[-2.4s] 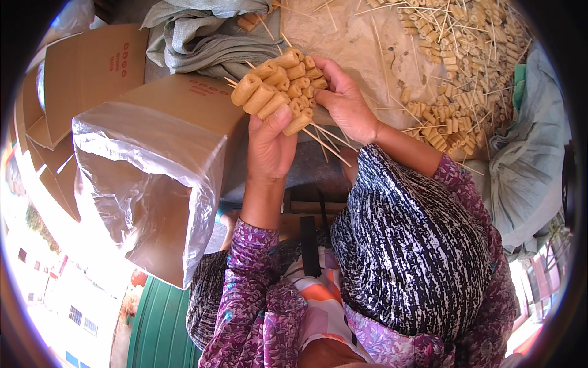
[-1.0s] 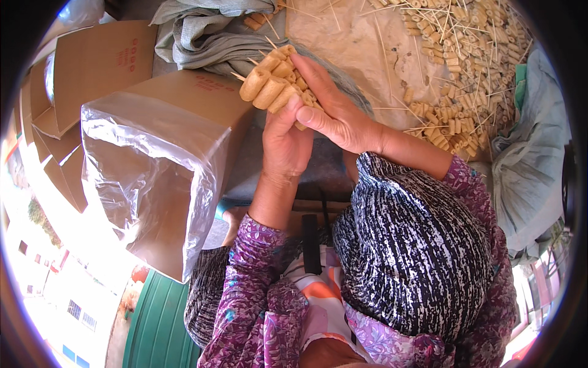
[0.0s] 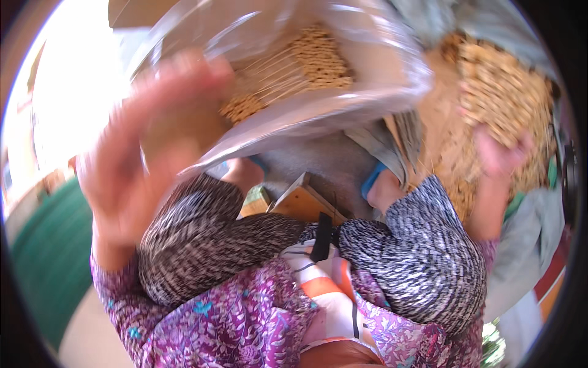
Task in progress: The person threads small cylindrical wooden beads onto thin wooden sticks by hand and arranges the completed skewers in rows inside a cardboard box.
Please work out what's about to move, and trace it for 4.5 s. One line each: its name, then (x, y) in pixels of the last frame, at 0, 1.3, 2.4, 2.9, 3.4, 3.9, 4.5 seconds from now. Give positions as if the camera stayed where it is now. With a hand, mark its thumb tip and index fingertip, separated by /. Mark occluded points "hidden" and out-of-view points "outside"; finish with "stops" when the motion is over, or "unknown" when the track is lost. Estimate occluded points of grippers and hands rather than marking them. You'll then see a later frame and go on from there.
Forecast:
bundle of bead skewers: (501, 90) (222, 114) (230, 108) (208, 121) (197, 127) (215, 114) (215, 114)
plastic-lined cardboard box: (276, 83) (180, 156) (175, 162) (168, 165) (176, 166) (193, 158) (223, 147)
left hand: (196, 169)/(201, 80) (140, 135)/(125, 120) (140, 132)/(126, 118) (140, 137)/(124, 125) (142, 130)/(129, 116) (150, 117)/(139, 101) (201, 137)/(201, 131)
right hand: (523, 124)/(499, 76) (229, 93)/(200, 105) (242, 84)/(216, 93) (197, 95)/(180, 94) (190, 99)/(169, 98) (247, 83)/(233, 80) (263, 84)/(256, 79)

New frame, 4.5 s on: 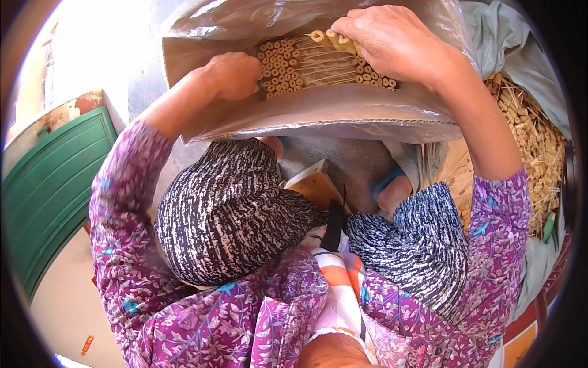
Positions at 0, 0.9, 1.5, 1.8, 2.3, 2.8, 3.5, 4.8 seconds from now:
single bead skewer: (338, 40) (353, 22) (377, 39) (381, 37) (379, 33) (379, 31) (384, 26) (330, 55)
left hand: (249, 87)/(249, 81) (266, 60)/(265, 56) (289, 116)/(289, 119) (267, 100)/(275, 100) (269, 108)/(286, 97) (269, 100)/(275, 84) (264, 81)/(268, 75) (276, 57)/(278, 38)
right hand: (371, 47)/(357, 39) (382, 21)/outside (412, 52)/(383, 11) (418, 46)/(390, 4) (418, 46)/(391, 8) (421, 49)/(397, 13) (417, 47)/(395, 15) (346, 46)/(325, 35)

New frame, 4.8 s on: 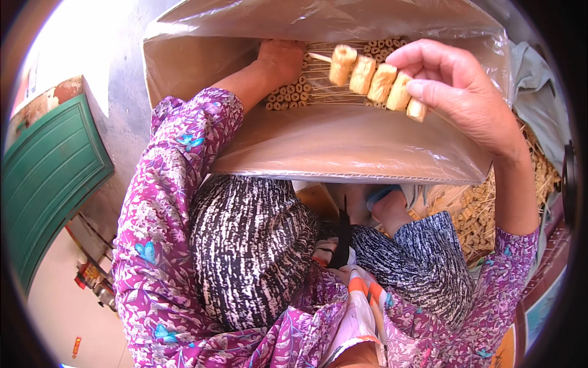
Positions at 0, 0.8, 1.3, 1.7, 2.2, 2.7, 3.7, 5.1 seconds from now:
plastic-lined cardboard box: (331, 97) (331, 97) (331, 97) (331, 97) (331, 97) (331, 97) (331, 97) (373, 73)
single bead skewer: (380, 83) (351, 53) (336, 59) (339, 59) (342, 59) (345, 59) hidden hidden
left hand: (293, 59)/(299, 40) (307, 67)/(307, 58) (315, 80)/(318, 60) (311, 88)/(311, 74) (315, 92)/(320, 72) (322, 91)/(334, 65) (319, 93)/(324, 67) (292, 80)/(288, 61)
right hand: (410, 87)/(389, 67) (362, 47)/(352, 40) (338, 41)/(330, 35) (332, 56)/(325, 50) (351, 63)/(338, 54) (366, 62)/(363, 54) (356, 72)/(345, 55) (471, 26)/(463, 11)

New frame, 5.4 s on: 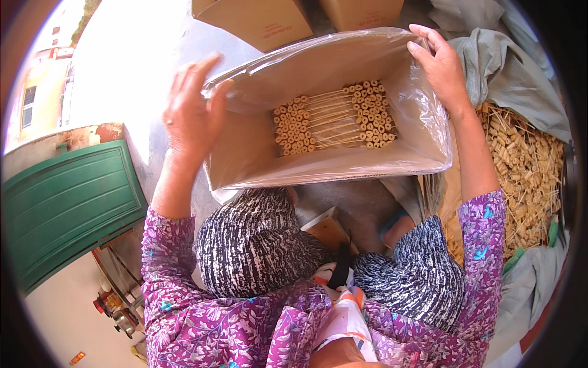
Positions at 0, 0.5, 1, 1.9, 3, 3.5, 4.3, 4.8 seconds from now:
plastic-lined cardboard box: (331, 112) (335, 114) (335, 123) (355, 111) stops
bundle of bead skewers: hidden hidden hidden hidden hidden (439, 180) (429, 168) (425, 164)
left hand: (232, 89)/(223, 65) (187, 87)/(188, 90) (206, 97)/(206, 93) (350, 244)/(373, 230) (426, 188)/(426, 186) (440, 171)/(441, 178) (425, 151)/(429, 156) (425, 156)/(426, 156)
right hand: (409, 41)/(409, 27) (422, 36)/(411, 40) (423, 26)/(418, 31) (404, 177)/(398, 172) (469, 216)/(470, 216) (426, 204)/(430, 199) (409, 218)/(413, 211) (404, 222)/(405, 212)

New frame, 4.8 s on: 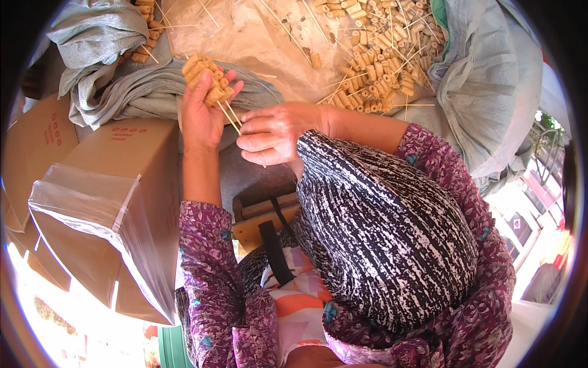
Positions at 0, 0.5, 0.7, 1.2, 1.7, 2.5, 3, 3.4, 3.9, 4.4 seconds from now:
bundle of bead skewers: (210, 83) (211, 88) (212, 88) (220, 83) (223, 84) (219, 87) (215, 90) (202, 92) (200, 96) (221, 95)
left hand: (204, 74)/(211, 64) (205, 81)/(209, 65) (197, 79)/(213, 66) (204, 70)/(219, 62) (185, 68)/(219, 57) (199, 71)/(215, 63) (188, 79)/(207, 65) (171, 90)/(205, 66) (175, 89)/(200, 70) (198, 83)/(227, 65)
right hand: (272, 148)/(256, 148) (348, 81)/(343, 82) (327, 66)/(326, 66) (274, 50)/(268, 46) (259, 124)/(246, 120) (237, 108)/(238, 96) (239, 134)/(229, 130) (259, 143)/(246, 140) (329, 69)/(325, 67) (339, 75)/(338, 75)

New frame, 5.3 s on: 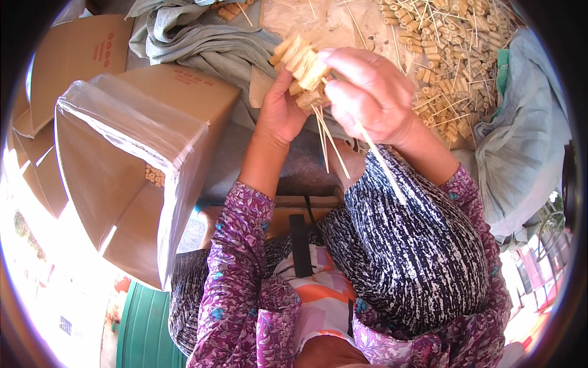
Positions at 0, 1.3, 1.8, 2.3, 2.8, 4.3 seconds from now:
plastic-lined cardboard box: (142, 164) (142, 164) (142, 164) (142, 164) (142, 164) (156, 192)
bundle of bead skewers: (301, 78) (295, 76) (338, 70) (336, 74) (350, 79) (168, 159)
left hand: (279, 61)/(307, 54) (304, 85)/(291, 39) (372, 109)/(286, 34) (378, 117)/(295, 40) (366, 126)/(335, 39) (183, 168)/(162, 131)
right hand: (333, 83)/(341, 86) (351, 55)/(337, 43) (351, 45)/(319, 37) (355, 39)/(308, 44) (351, 51)/(321, 47) (238, 204)/(215, 219)

